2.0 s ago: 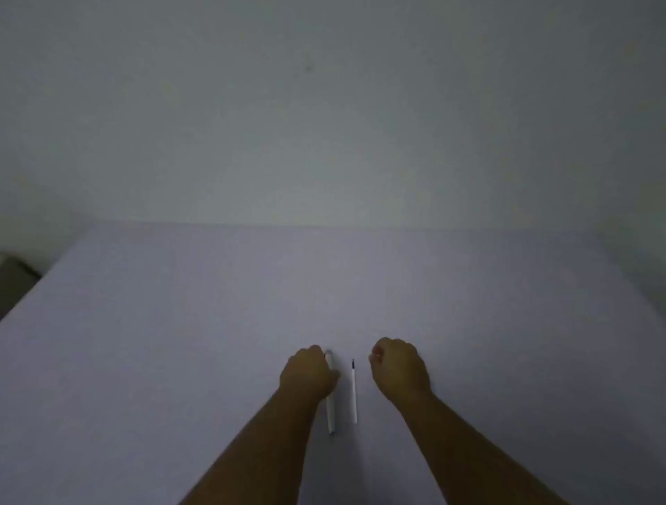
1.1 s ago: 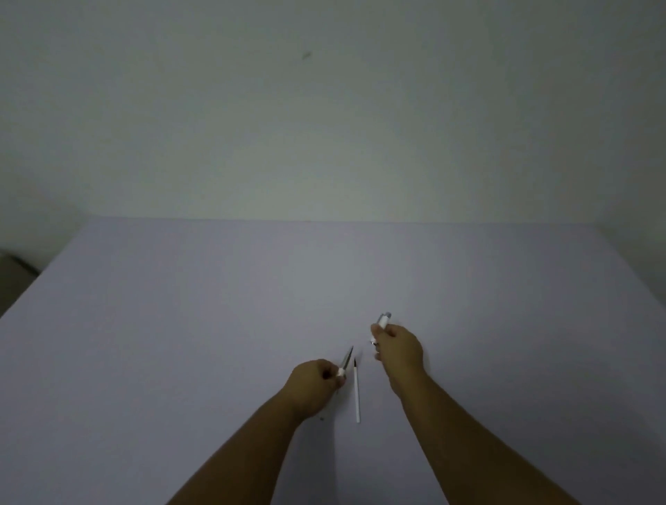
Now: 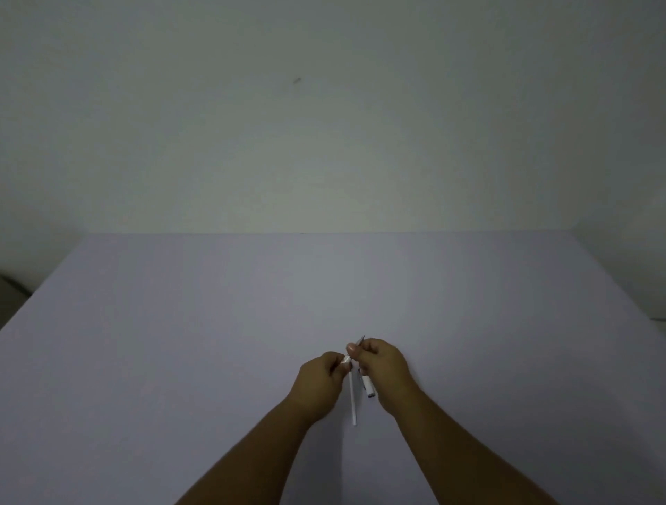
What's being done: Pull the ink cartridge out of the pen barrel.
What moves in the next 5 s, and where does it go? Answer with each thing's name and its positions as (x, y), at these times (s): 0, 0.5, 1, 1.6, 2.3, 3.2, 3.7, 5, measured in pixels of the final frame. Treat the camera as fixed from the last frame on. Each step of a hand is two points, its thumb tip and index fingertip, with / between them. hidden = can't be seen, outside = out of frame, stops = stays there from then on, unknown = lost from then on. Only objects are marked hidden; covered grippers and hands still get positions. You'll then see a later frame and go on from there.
white pen barrel: (344, 361) (354, 354) (361, 346) (359, 341) (360, 336) (347, 349) (340, 364) (345, 362)
silver pen tip section: (356, 347) (364, 342) (375, 333) (373, 329) (372, 328) (391, 327) (381, 383) (385, 386)
clear cartridge with dark ink: hidden hidden hidden hidden hidden (362, 333) (351, 347) (395, 349)
left hand: (344, 355)/(349, 363) (345, 350)/(359, 360) (358, 337)/(361, 341) (354, 332)/(359, 337) (355, 328)/(360, 332) (344, 342)/(353, 340) (336, 356)/(346, 355) (344, 356)/(350, 359)
right hand: (348, 345)/(349, 357) (359, 340)/(354, 337) (362, 325)/(363, 335) (361, 321)/(360, 326) (361, 321)/(360, 322) (385, 327)/(389, 320) (383, 385)/(383, 379) (397, 329)/(396, 338)

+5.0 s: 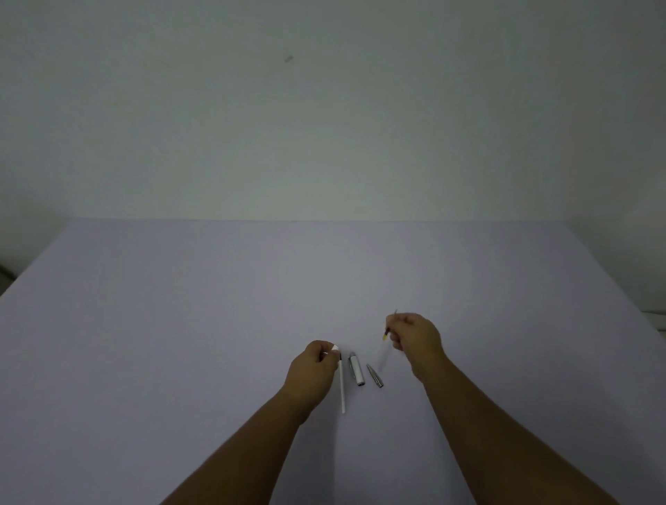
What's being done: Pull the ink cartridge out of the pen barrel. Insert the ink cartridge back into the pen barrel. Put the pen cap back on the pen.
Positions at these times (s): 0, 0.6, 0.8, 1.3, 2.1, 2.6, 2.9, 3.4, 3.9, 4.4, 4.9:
white pen barrel: (334, 351) (329, 358) (327, 358) (309, 355) (322, 365) (337, 356) (336, 354) (326, 360) (336, 361) (342, 357) (346, 353)
white ink cartridge: (341, 383) (341, 383) (341, 383) (338, 360) (349, 339) (348, 345) (345, 339) (334, 343) (346, 347) (349, 346) hidden
silver pen tip section: (375, 376) (375, 376) (375, 376) (375, 376) (375, 376) (375, 376) (375, 376) (370, 349) (365, 320) (362, 331) (361, 338)
clear cartridge with dark ink: (384, 338) (385, 378) (384, 377) (386, 384) stops
left hand: (333, 345)/(339, 348) (329, 358)/(332, 355) (327, 358)/(329, 352) (309, 354)/(310, 349) (324, 360)/(326, 361) (338, 353)/(341, 350) (340, 351)/(344, 341) (328, 357)/(333, 349) (339, 356)/(343, 345) (345, 354)/(346, 344) (349, 350)/(346, 351)
right hand: (388, 318)/(387, 327) (378, 359)/(387, 368) (378, 359)/(387, 369) (348, 378)/(346, 369) (357, 333)/(351, 341) (352, 330)/(353, 342) (372, 321)/(369, 328) (367, 366)/(376, 365) (369, 311)/(365, 311) (361, 324)/(361, 322) (350, 329)/(358, 336)

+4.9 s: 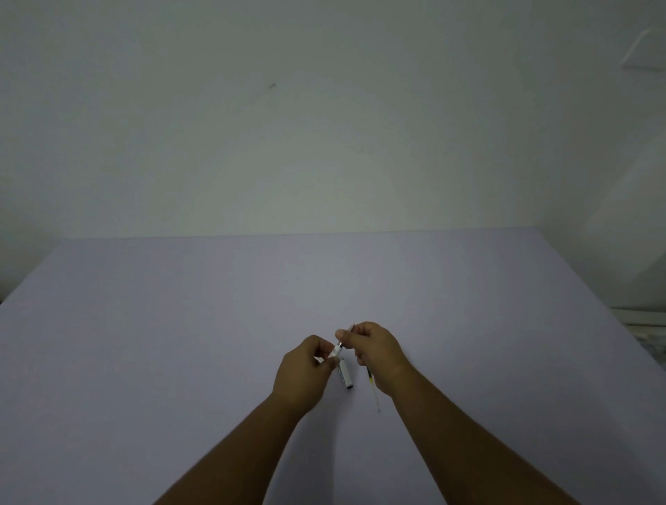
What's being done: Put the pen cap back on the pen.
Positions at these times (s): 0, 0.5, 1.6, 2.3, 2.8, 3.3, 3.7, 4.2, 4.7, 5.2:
white pen barrel: (333, 354) (336, 351) (338, 354) (340, 353) (340, 350) (328, 350) (305, 358) (309, 362) (322, 357) (329, 358)
white pen cap: (346, 375) (346, 375) (346, 375) (346, 375) (346, 375) (346, 375) (343, 372) (339, 320) (335, 328) (340, 331)
silver pen tip section: (346, 337) (347, 337) (352, 340) (354, 337) (354, 336) (339, 341) (314, 340) (319, 341) hidden hidden
left hand: (336, 351)/(333, 352) (337, 348)/(336, 349) (339, 351)/(338, 352) (341, 350)/(339, 351) (340, 348)/(338, 348) (329, 345)/(325, 344) (309, 360)/(308, 355) (316, 363)/(316, 360) (328, 355)/(328, 352) (334, 358)/(333, 355)
right hand: (337, 331)/(344, 338) (340, 326)/(344, 335) (336, 328)/(348, 340) (340, 328)/(352, 344) (350, 330)/(346, 333) (337, 327)/(339, 344) (340, 360)/(350, 361) (336, 312)/(333, 317) (330, 322)/(330, 327) (335, 326)/(334, 331)

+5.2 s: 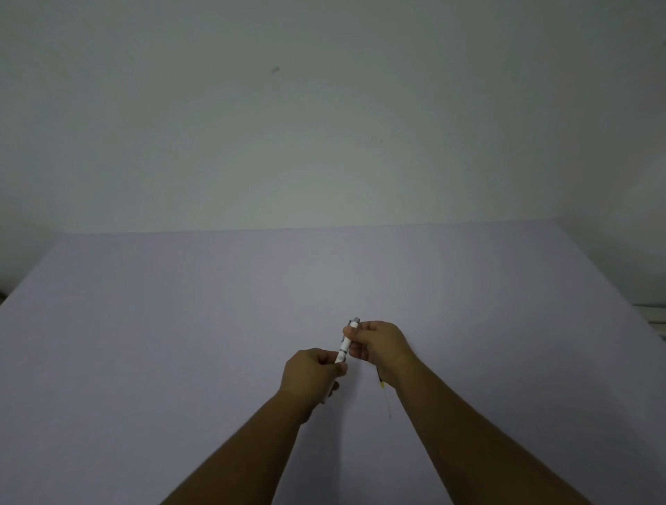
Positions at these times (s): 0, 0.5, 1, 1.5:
white pen barrel: (338, 363) (342, 386) (353, 398) (355, 400)
white pen cap: (350, 334) (347, 360) (354, 366) (354, 365)
left hand: (343, 363)/(342, 360) (349, 382)/(342, 375) (359, 389)/(350, 385) (362, 388)/(350, 385)
right hand: (344, 330)/(343, 334) (391, 373)/(390, 378) (375, 387)/(375, 392) (371, 387)/(375, 393)

